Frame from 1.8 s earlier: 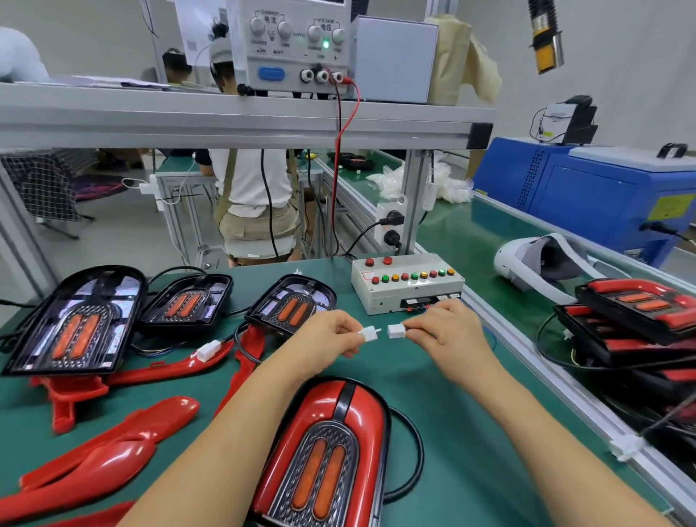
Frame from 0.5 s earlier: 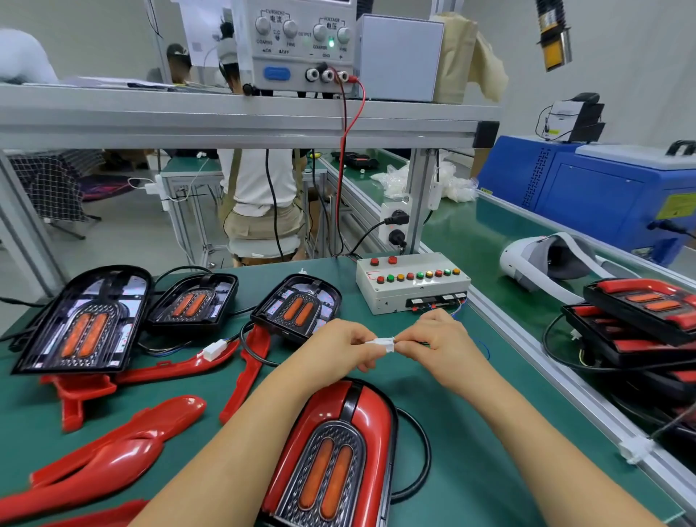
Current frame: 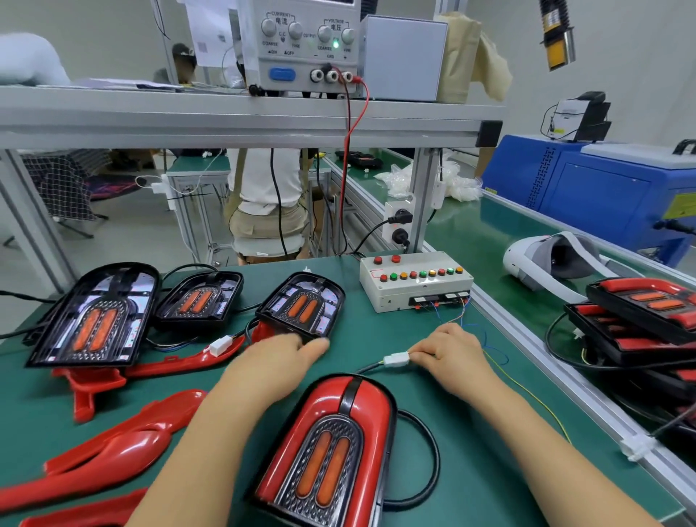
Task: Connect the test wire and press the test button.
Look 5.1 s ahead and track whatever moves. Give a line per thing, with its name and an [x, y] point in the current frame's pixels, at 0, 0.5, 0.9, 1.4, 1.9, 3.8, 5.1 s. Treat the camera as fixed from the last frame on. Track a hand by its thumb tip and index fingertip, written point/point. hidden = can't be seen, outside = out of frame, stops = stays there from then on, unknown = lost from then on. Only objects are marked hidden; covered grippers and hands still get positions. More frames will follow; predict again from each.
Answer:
red and black tail light: [328, 451] [362, 448] [347, 426] [350, 417] [351, 418] [346, 424] [339, 428]
test wire with white connector: [403, 359] [425, 362] [432, 360] [441, 350] stops
left hand: [325, 339]/[301, 366] [333, 424]/[318, 457] [321, 407]/[311, 434] [316, 387]/[311, 427] [313, 390]/[310, 426] [320, 401]/[313, 432] [317, 396]/[312, 434]
right hand: [409, 345]/[401, 349] [432, 352]/[425, 352] [441, 357]/[435, 358] [448, 292]/[430, 288] [407, 296]/[383, 269] [432, 297]/[406, 271] [469, 294]/[453, 265]

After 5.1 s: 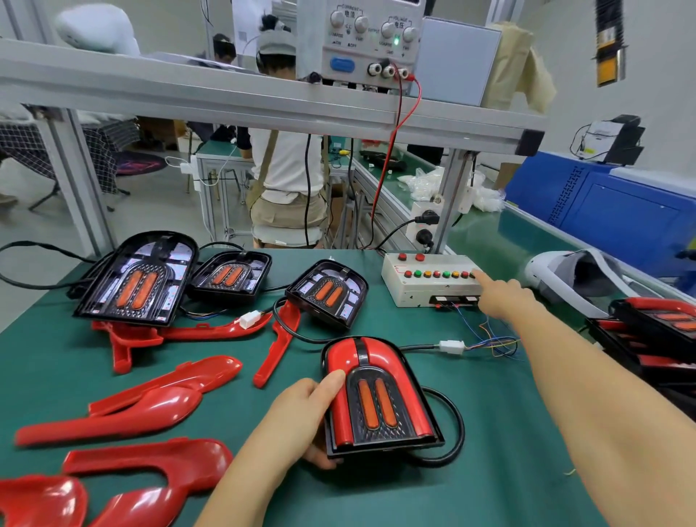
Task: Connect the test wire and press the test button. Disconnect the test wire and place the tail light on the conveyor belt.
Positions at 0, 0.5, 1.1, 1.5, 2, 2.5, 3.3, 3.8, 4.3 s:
red and black tail light: [377, 397] [376, 400] [382, 401] [382, 401] [382, 401] [365, 399] [400, 384] [427, 332] [461, 325]
test wire with white connector: [459, 348] [454, 348] [450, 340] [457, 339] [469, 356] [501, 355] stops
left hand: [346, 372]/[337, 409] [334, 371]/[323, 409] [437, 338]/[429, 337] [416, 330]/[406, 328] [344, 306]/[328, 313] [348, 393]/[295, 443] [351, 361]/[334, 360] unknown
right hand: [492, 298]/[477, 268] [443, 355]/[444, 341] [437, 343]/[438, 321] [463, 342]/[458, 337] [459, 346]/[460, 327] [391, 339]/[368, 308] [395, 388]/[394, 371] [425, 346]/[428, 334] [459, 352]/[449, 337]

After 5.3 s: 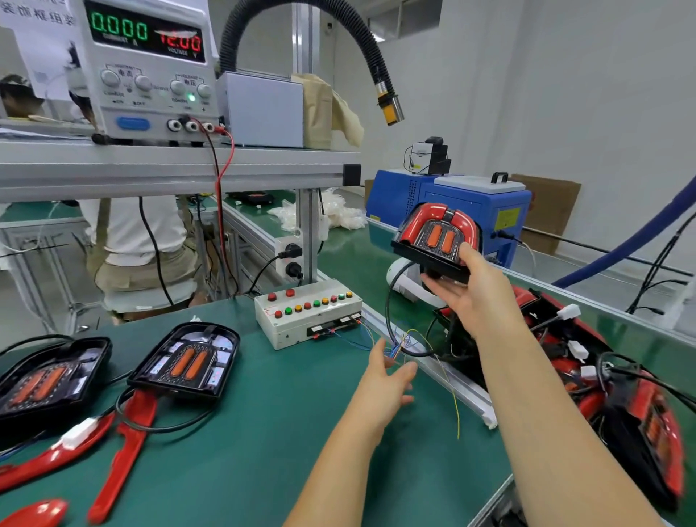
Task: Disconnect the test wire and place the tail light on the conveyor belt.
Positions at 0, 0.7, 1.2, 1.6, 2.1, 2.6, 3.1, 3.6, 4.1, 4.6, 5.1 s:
red and black tail light: [438, 239] [380, 253] [364, 273] [334, 291] [439, 215] [527, 260] [539, 289] [569, 309] [589, 329] [588, 333] [508, 315]
test wire with white connector: [394, 350] [358, 362] [349, 353] [361, 370] [377, 392] stops
left hand: [413, 364]/[385, 331] [345, 347]/[349, 361] [349, 373]/[337, 376] unknown
right hand: [454, 245]/[446, 251] [419, 260]/[391, 260] [396, 280]/[365, 287] [362, 300]/[337, 307] [460, 222]/[445, 229] [540, 262]/[528, 278] [559, 294]/[563, 306] [588, 331]/[592, 325] [582, 355]/[604, 335] [569, 330]/[594, 326] [278, 362]/[271, 353]

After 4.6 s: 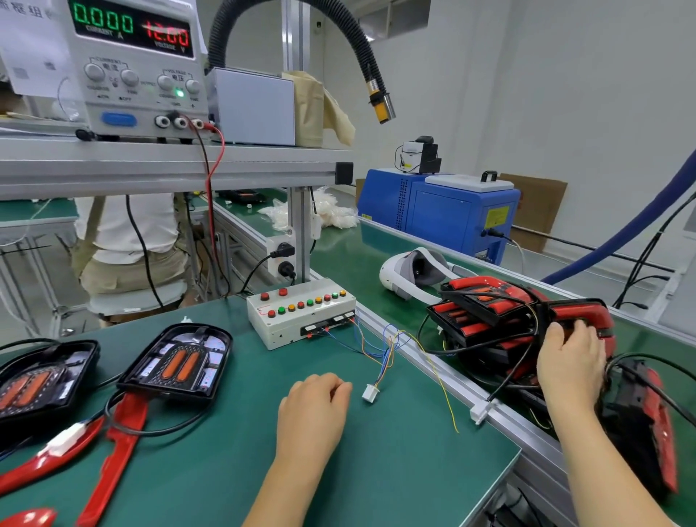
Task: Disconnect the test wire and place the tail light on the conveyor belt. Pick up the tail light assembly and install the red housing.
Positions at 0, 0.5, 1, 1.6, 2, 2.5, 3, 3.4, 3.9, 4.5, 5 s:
red and black tail light: [576, 328] [500, 311] hidden hidden hidden hidden hidden hidden hidden hidden hidden
black tail light assembly: [178, 363] [178, 363] [172, 365] [166, 339] [193, 406] [245, 423] [247, 425] [267, 466] [246, 488] [217, 509] [204, 512]
left hand: [342, 376]/[342, 394] [237, 385]/[235, 398] [154, 422]/[152, 435] [74, 429]/[67, 421] [85, 440]/[124, 440] [91, 491]/[84, 486] [132, 408]/[118, 399] [197, 404]/[200, 391] [207, 475]/[181, 513] [102, 518]/[145, 467] outside
right hand: [559, 325]/[582, 321] [271, 363]/[264, 353] [209, 377]/[213, 392] [213, 344]/[218, 354] [248, 406]/[243, 414] [292, 431]/[274, 435] [295, 441]/[279, 444] [310, 497]/[301, 466] [278, 522]/[314, 436] [293, 440]/[304, 422] [255, 449]/[251, 466]

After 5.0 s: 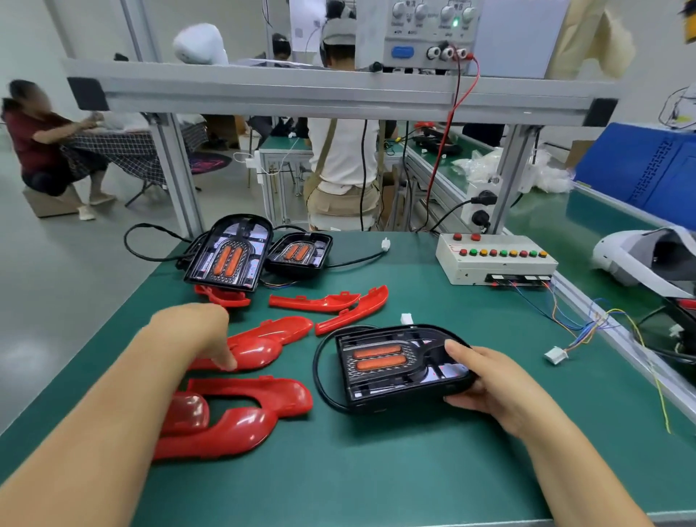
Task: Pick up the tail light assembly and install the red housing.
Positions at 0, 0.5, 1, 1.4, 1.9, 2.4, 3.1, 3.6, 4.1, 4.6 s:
black tail light assembly: [402, 364] [401, 370] [396, 368] [398, 372] [398, 372] [400, 373] [407, 368] [410, 367] [417, 383] [411, 389]
curved red housing piece: [228, 356] [256, 313] [419, 386] [427, 395] [426, 395] [425, 399] [420, 400] [422, 400] [430, 412] [428, 416]
left hand: [234, 368]/[213, 347] [275, 329]/[259, 315] [411, 419]/[407, 392] [412, 420]/[410, 389] [409, 409]/[402, 387] [409, 422]/[406, 390] [355, 394]/[368, 381] [355, 390]/[365, 366] [340, 357]/[348, 364] [312, 292]/[320, 286]
right hand: [441, 344]/[432, 357] [452, 350]/[433, 356] [466, 350]/[428, 359] [454, 358]/[431, 355] [460, 359]/[430, 360] [453, 367]/[429, 355] [465, 360]/[437, 349] [480, 349]/[439, 347] [470, 342]/[446, 352] [469, 341]/[439, 354]

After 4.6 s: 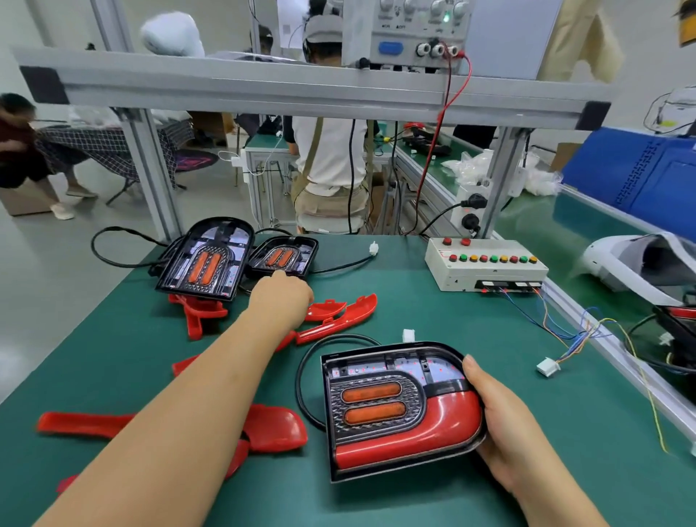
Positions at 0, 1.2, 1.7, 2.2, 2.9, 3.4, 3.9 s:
curved red housing piece: [312, 311] [429, 361] [429, 362] [429, 363] [430, 363] [411, 362] [412, 364]
left hand: [297, 302]/[306, 294] [425, 344]/[415, 340] [423, 355]/[423, 339] [424, 352]/[430, 327] [421, 354]/[430, 332] [411, 332]/[386, 360] [402, 336]/[407, 341]

